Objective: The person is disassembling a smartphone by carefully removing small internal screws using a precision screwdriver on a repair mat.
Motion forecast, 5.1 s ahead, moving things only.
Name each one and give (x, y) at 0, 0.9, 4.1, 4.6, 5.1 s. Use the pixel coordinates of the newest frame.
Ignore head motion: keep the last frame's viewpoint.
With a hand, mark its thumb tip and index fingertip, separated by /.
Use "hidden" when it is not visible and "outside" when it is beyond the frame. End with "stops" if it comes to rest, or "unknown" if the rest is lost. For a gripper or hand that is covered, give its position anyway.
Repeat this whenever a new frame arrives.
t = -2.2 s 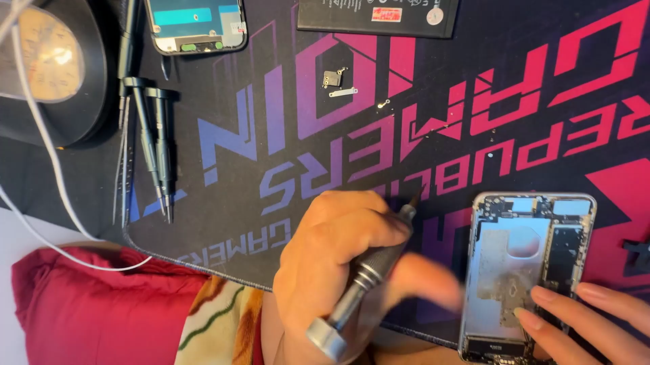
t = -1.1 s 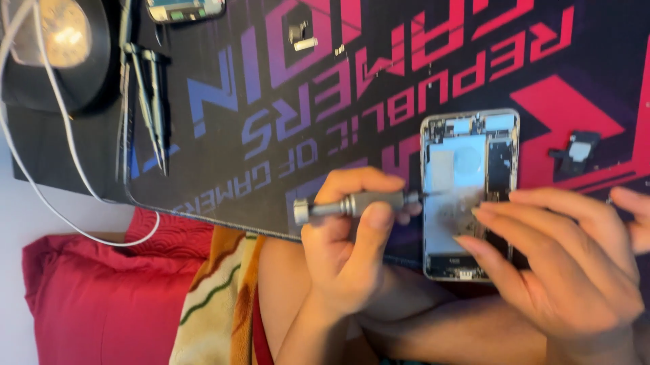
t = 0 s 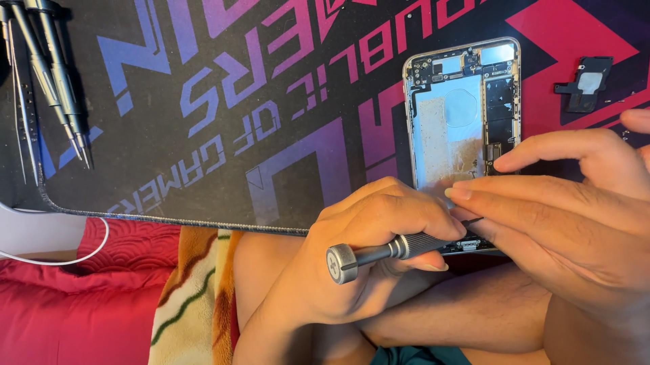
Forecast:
silver knurled precision screwdriver: (408, 245) (405, 287) (577, 292) (591, 313) (483, 322)
opened smartphone chassis: (464, 144) (462, 141) hidden hidden (442, 138)
left hand: (438, 257)/(448, 232) (457, 307)/(462, 266) (560, 317)/(570, 301) (544, 314)/(596, 327) (477, 288)/(456, 267)
right hand: (467, 192)/(457, 195) (483, 186)/(495, 163) unknown

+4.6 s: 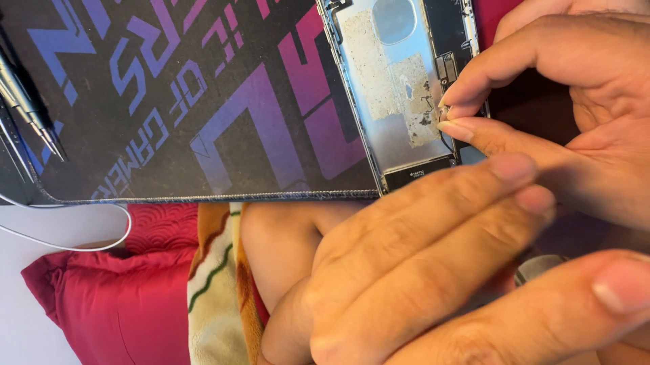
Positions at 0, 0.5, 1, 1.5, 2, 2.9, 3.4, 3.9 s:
silver knurled precision screwdriver: (533, 270) (365, 291) (165, 132) (181, 9) (254, 155) (345, 217) (342, 219) (317, 273)
opened smartphone chassis: hidden (396, 69) (401, 79) (399, 79) (394, 75) (390, 69) (390, 70) (419, 77)
left hand: (473, 275)/(538, 289) (394, 247)/(283, 226) (194, 110)/(163, 63) outside (293, 150)/(276, 103) (381, 223)/(370, 198) (380, 223)/(369, 198) (365, 245)/(346, 216)

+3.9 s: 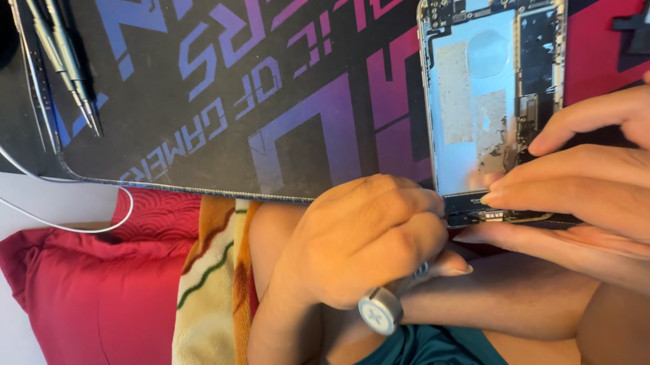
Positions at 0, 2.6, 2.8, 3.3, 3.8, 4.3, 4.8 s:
silver knurled precision screwdriver: (404, 284) (507, 260) (406, 277) outside (320, 29) (340, 107) (435, 253)
left hand: (463, 261)/(437, 230) (550, 270)/(593, 282) (392, 276)/(394, 207) outside (362, 17)/outside (401, 99)/(396, 57) (466, 233)/(488, 222)
right hand: (486, 230)/(495, 186) (508, 242)/(494, 206) (483, 239)/(482, 207) (465, 237)/(500, 183) (483, 181)/(504, 170) (486, 168)/(520, 159) (491, 159)/(492, 163)

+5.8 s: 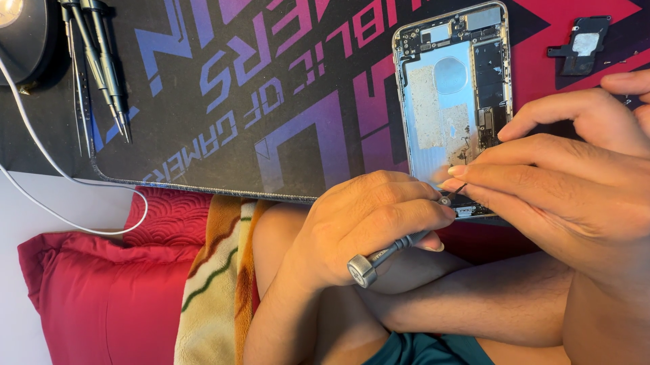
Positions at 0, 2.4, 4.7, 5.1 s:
silver knurled precision screwdriver: (404, 241) (453, 264) (121, 133) (121, 133)
opened smartphone chassis: (454, 112) (456, 121) (460, 149) (460, 149)
slim dark precision screwdriver: (96, 67) (96, 67) (96, 67) (104, 54)
left hand: (440, 232)/(444, 210) (454, 283)/(488, 282) (88, 94)/(57, 90) (133, 78)/(95, 63)
right hand: (459, 158)/(450, 176) (437, 223)/(457, 172) unknown

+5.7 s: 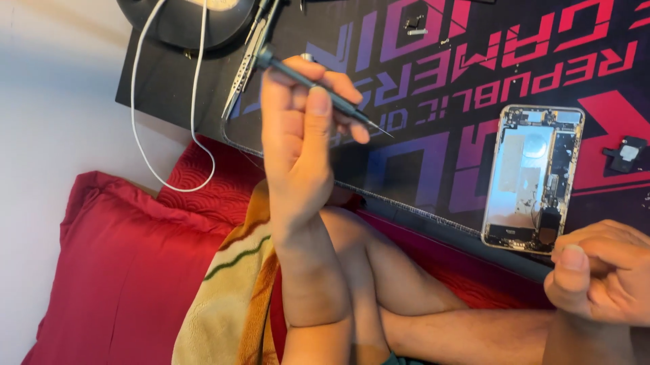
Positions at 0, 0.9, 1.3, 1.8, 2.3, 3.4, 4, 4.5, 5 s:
silver knurled precision screwdriver: (308, 59) (308, 59) (308, 59) (319, 122) (272, 22) (312, 78) stops
opened smartphone chassis: (532, 179) (532, 179) (532, 179) (532, 179) (532, 179) (532, 179) (532, 179) (532, 179) (554, 170)
slim dark precision screwdriver: (320, 92) (267, 10) outside (286, 79) (286, 79) (359, 104) (405, 114) (486, 92) (474, 70)
left hand: (320, 95)/(321, 77) (271, 28)/(263, 35) (274, 11)/(257, 17) (307, 105)/(286, 108) (282, 33)/(304, 51) (394, 87)/(391, 72) (440, 96)/(444, 75) (537, 81)/(537, 63) (529, 66)/(534, 53)
right hand: (565, 238)/(559, 264) (576, 239)/(568, 252) (562, 241)/(562, 239) (536, 225)/(544, 231) (541, 223)/(546, 231) (594, 200)/(603, 237) (595, 197)/(603, 239) (613, 183)/(613, 237) (623, 183)/(615, 233)

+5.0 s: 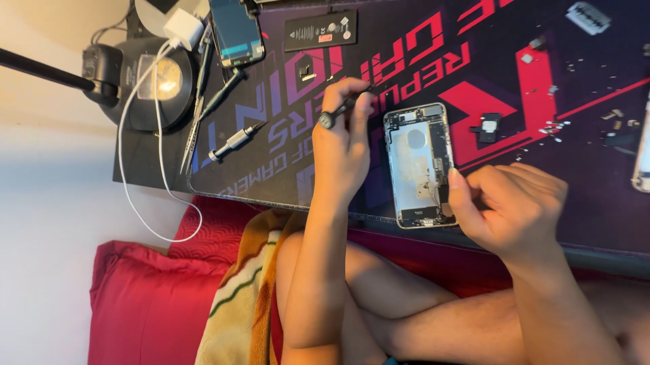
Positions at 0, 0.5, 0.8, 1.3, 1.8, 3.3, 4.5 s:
opened smartphone chassis: (421, 166) (423, 165) (424, 166) (424, 174) (427, 170) (424, 166) (407, 213)
slim dark precision screwdriver: (343, 106) (344, 151) (350, 152) (364, 155) (382, 180) (398, 224) (407, 222)
left hand: (362, 100)/(366, 89) (359, 148)/(369, 140) (361, 152)/(371, 150) (376, 159)/(388, 159) (398, 200)/(414, 183) (418, 214)/(430, 206) (406, 219)/(410, 184)
right hand: (459, 166)/(475, 205) (469, 172)/(486, 205) (464, 172)/(486, 203) (458, 166)/(466, 159) (442, 181)/(469, 155) (461, 198)/(467, 196) (430, 253)/(428, 240)

